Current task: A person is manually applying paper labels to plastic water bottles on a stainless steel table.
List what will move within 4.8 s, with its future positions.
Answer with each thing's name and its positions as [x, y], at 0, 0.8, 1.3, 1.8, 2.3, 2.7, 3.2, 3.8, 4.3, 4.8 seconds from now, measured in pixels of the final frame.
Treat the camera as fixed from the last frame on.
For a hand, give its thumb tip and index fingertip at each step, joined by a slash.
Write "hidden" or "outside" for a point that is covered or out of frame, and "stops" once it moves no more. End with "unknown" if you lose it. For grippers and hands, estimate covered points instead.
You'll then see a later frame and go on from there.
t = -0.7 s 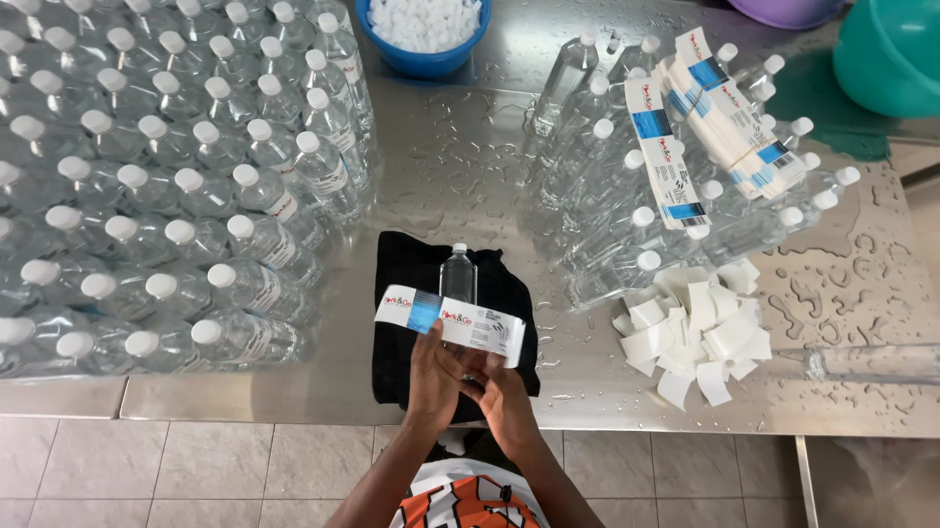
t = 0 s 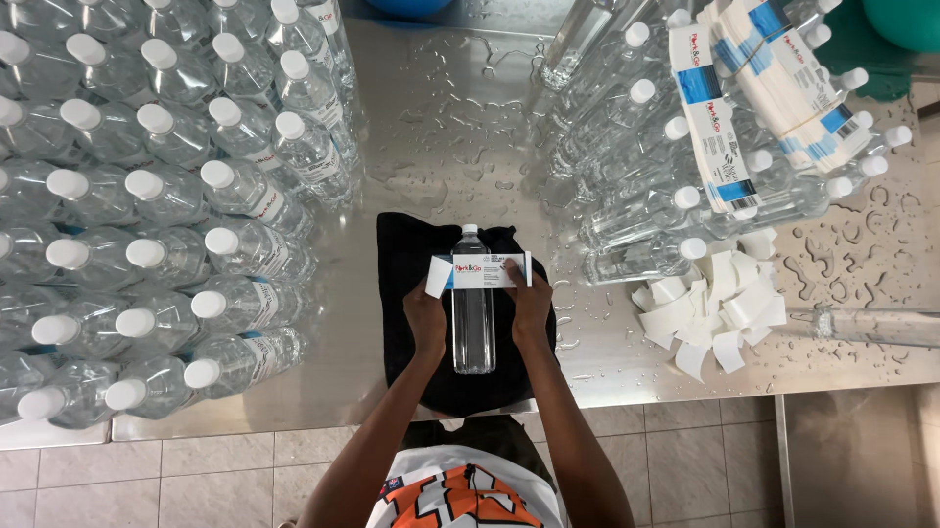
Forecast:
clear water bottle with white cap: [473, 305] [473, 305] [473, 305] [472, 294] [492, 283] [490, 320] [499, 341] [511, 336] [505, 335] [489, 314]
white and blue paper label: [477, 271] [475, 265] [475, 267] [471, 263] [488, 283] [468, 312] [479, 320] [486, 315] [481, 311] [478, 304]
left hand: [442, 277]/[443, 270] [451, 265]/[426, 260] [451, 268]/[437, 261] [455, 265]/[438, 269] [474, 275]/[474, 257] [474, 308]/[473, 283] [472, 314]/[474, 296] [468, 309]/[466, 284] [461, 323]/[444, 311] [502, 337]/[461, 302]
right hand: [505, 264]/[505, 267] [506, 258]/[509, 262] [503, 261]/[505, 264] [496, 258]/[492, 272] [528, 256]/[551, 245] [528, 341]/[551, 313] [536, 309]/[525, 273] [536, 272]/[488, 252] [543, 265]/[482, 253] [475, 330]/[490, 279]

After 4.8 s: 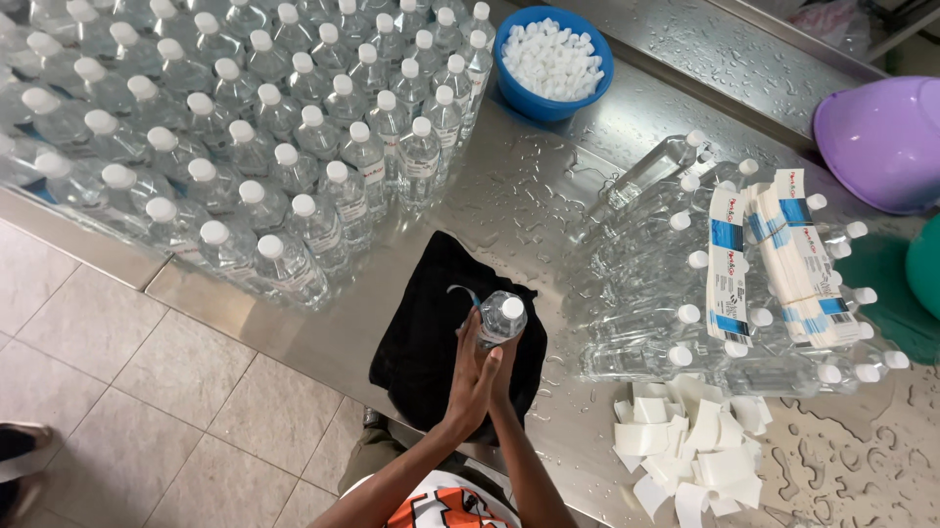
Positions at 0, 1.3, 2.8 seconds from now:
left hand: [498, 359]/[478, 320] [477, 284]/[500, 291] [646, 408]/[636, 340]
right hand: [475, 355]/[507, 323] [465, 343]/[494, 329] [665, 468]/[670, 458]

